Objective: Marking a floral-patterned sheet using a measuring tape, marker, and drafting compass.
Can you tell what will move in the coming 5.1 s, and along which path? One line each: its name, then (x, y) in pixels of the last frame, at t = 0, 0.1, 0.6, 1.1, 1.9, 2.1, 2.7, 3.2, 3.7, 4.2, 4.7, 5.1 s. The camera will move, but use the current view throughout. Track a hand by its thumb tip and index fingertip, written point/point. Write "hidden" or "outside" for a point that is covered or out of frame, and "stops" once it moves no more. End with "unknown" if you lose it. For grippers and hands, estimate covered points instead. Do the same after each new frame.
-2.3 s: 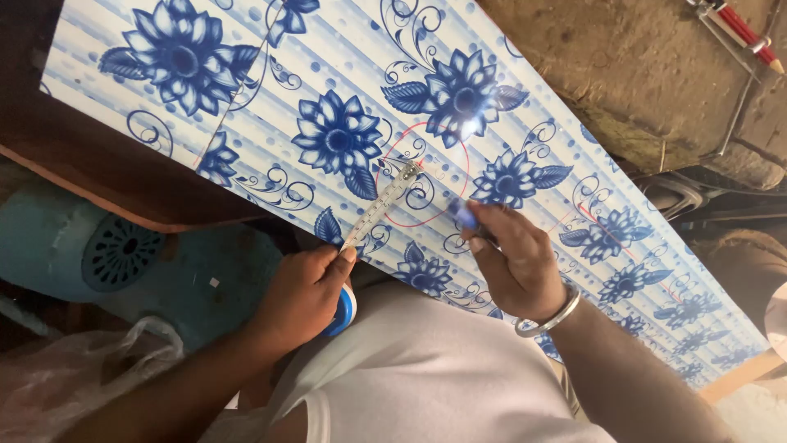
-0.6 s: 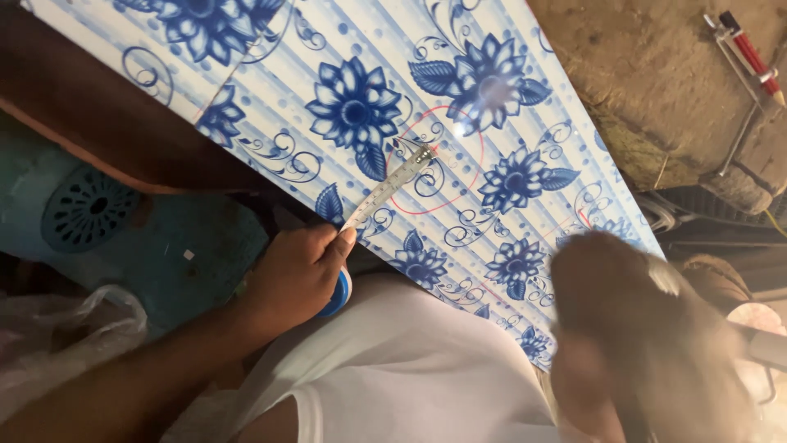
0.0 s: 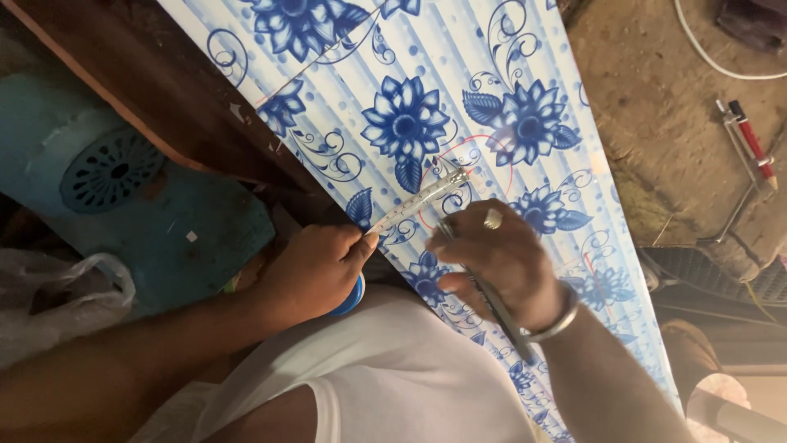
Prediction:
grey and blue marker pen: (488, 295) (457, 287) (462, 286) (467, 265) (468, 264) (467, 259) (468, 260) (463, 258) stops
right hand: (434, 285)/(449, 250) (412, 288)/(416, 247) (412, 276)/(416, 244) (426, 242)/(440, 231) (431, 237)/(443, 231) (432, 237)/(441, 230) (434, 232)/(438, 231) (428, 232)/(434, 229) stops

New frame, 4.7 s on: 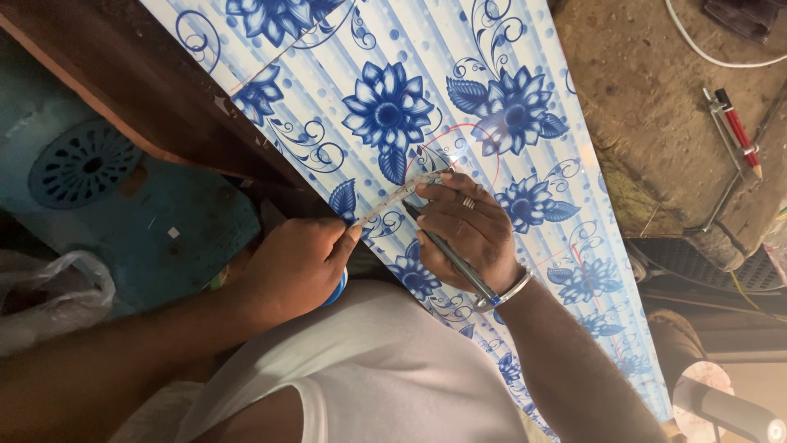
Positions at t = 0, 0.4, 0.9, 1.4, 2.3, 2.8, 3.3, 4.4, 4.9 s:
blue measuring tape: (337, 287) (337, 287) (338, 287) (340, 287) (341, 287) (341, 288) (338, 288) (455, 314) (661, 100)
grey and blue marker pen: (451, 253) (451, 253) (450, 253) (451, 255) (451, 255) (458, 259) (490, 254) (469, 324) (696, 132)
left hand: (359, 236)/(338, 257) (360, 236)/(338, 259) (359, 236)/(337, 261) (361, 236)/(338, 260) (361, 237)/(340, 263) (361, 236)/(337, 262) (363, 237)/(340, 259) (464, 277)/(454, 258) (458, 307)/(460, 256)
right hand: (419, 224)/(425, 222) (419, 224)/(424, 223) (420, 226)/(425, 223) (421, 224)/(426, 224) (422, 228)/(427, 226) (426, 227)/(431, 226) (462, 224)/(468, 224) (426, 324)/(466, 282) (676, 114)/(691, 93)

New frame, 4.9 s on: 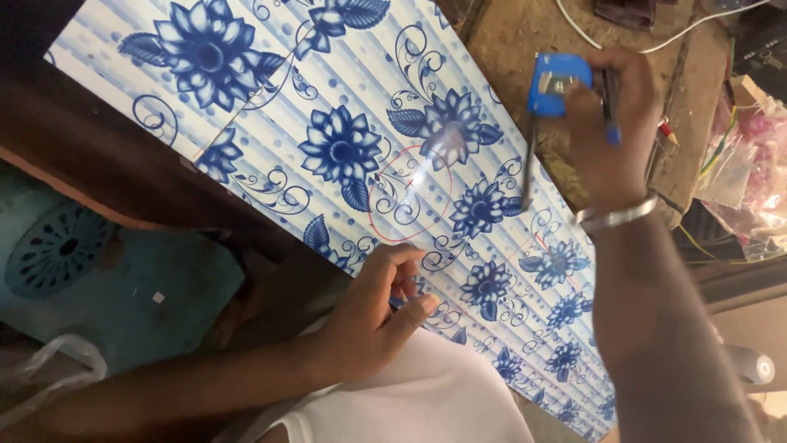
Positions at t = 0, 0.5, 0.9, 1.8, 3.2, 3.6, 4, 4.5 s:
blue measuring tape: (559, 86) (574, 48) stops
grey and blue marker pen: (610, 105) (624, 221) (602, 267) (544, 332) (615, 48) stops
drafting compass with red pencil: (665, 128) (665, 128) (665, 128) (665, 128) (665, 128) (659, 115) (468, 207) (430, 199)
left hand: (430, 307)/(423, 259) (439, 324)/(441, 301) outside/(572, 362) (443, 250)/(454, 235) (414, 299)/(423, 288) (427, 290)/(433, 274) (449, 213)/(454, 195) (429, 180)/(440, 182)
right hand: (584, 93)/(591, 74) (586, 179)/(584, 155) (597, 259)/(584, 230) (524, 336)/(527, 303) (669, 137)/(672, 122) (679, 151)/(683, 134) (462, 214)/(479, 205) (447, 221)/(458, 215)

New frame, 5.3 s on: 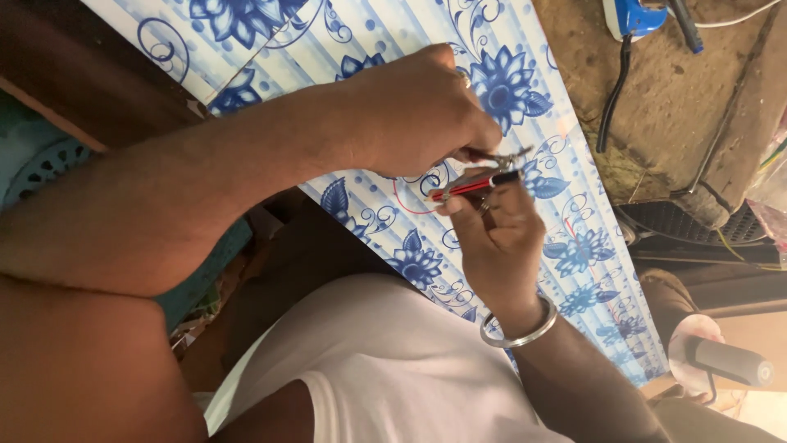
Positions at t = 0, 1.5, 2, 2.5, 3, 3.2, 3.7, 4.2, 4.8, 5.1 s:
drafting compass with red pencil: (483, 176) (448, 208) (449, 208) (445, 206) (444, 207) (451, 212) (450, 213) (451, 214) (461, 215) (475, 203)
left hand: (459, 147)/(459, 158) (451, 169)/(445, 170) (451, 167)/(448, 171) (445, 172)/(438, 175) (445, 174)/(436, 178) (454, 172)/(428, 175) (458, 176)/(447, 177) (458, 176)/(443, 176) (451, 169)/(439, 171) (441, 161)/(445, 167)
right hand: (451, 199)/(462, 182) (408, 210)/(412, 196) (410, 210)/(415, 196) (403, 210)/(411, 193) (405, 212)/(417, 195) (414, 220)/(428, 203) (412, 219)/(425, 205) (410, 222)/(420, 217) (428, 230)/(443, 240) (468, 217)/(475, 198)

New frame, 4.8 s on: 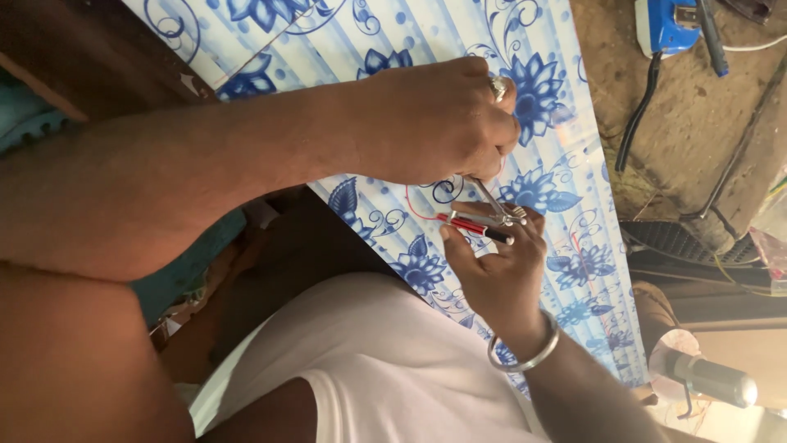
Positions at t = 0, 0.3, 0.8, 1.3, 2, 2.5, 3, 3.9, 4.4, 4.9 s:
drafting compass with red pencil: (486, 220) (502, 209) (506, 205) (467, 211) (496, 211) (523, 182) stops
left hand: (477, 171)/(462, 171) (468, 162)/(470, 168) (464, 153)/(460, 155) (461, 165)/(450, 158) (459, 157)/(453, 158) (460, 162)/(461, 154) (460, 159)/(458, 156) (460, 160)/(449, 161) stops
right hand: (444, 231)/(459, 243) (486, 222)/(496, 202) (496, 217)/(505, 200) (414, 214)/(431, 202) (470, 230)/(480, 208) (532, 163)/(523, 135) (531, 152)/(523, 129) (535, 149)/(520, 111) (531, 165)/(525, 125) (533, 169)/(525, 126)

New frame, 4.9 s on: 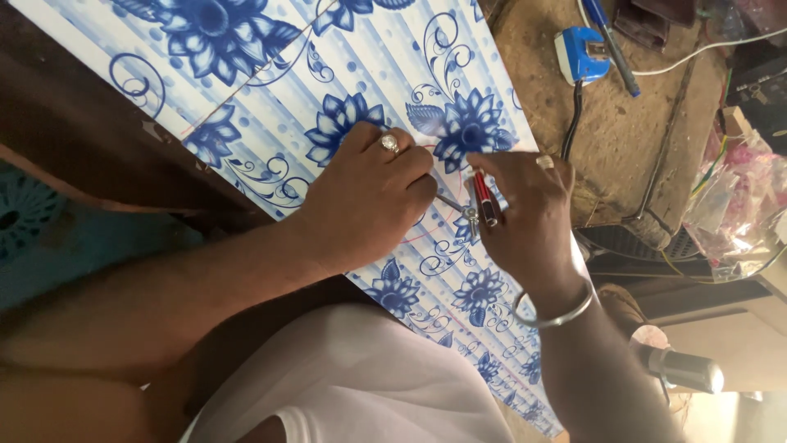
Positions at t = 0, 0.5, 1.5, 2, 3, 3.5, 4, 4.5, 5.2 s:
drafting compass with red pencil: (476, 203) (452, 186) (451, 185) (466, 183) (427, 208) (418, 221) (417, 225) (420, 228) (432, 229)
left hand: (416, 199)/(411, 195) (424, 200)/(417, 195) (421, 201)/(414, 201) (420, 198)/(417, 192) (389, 209)/(383, 186) (398, 262)/(384, 236) (401, 241)/(382, 224) (405, 246)/(386, 234) (403, 248)/(385, 234)
right hand: (486, 195)/(473, 158) (431, 169)/(409, 132) (443, 151)/(417, 134) (500, 209)/(492, 193) (457, 212)/(461, 198) (441, 210)/(434, 201) (440, 216)/(435, 205) (451, 211)/(435, 205) (456, 219)/(452, 211)

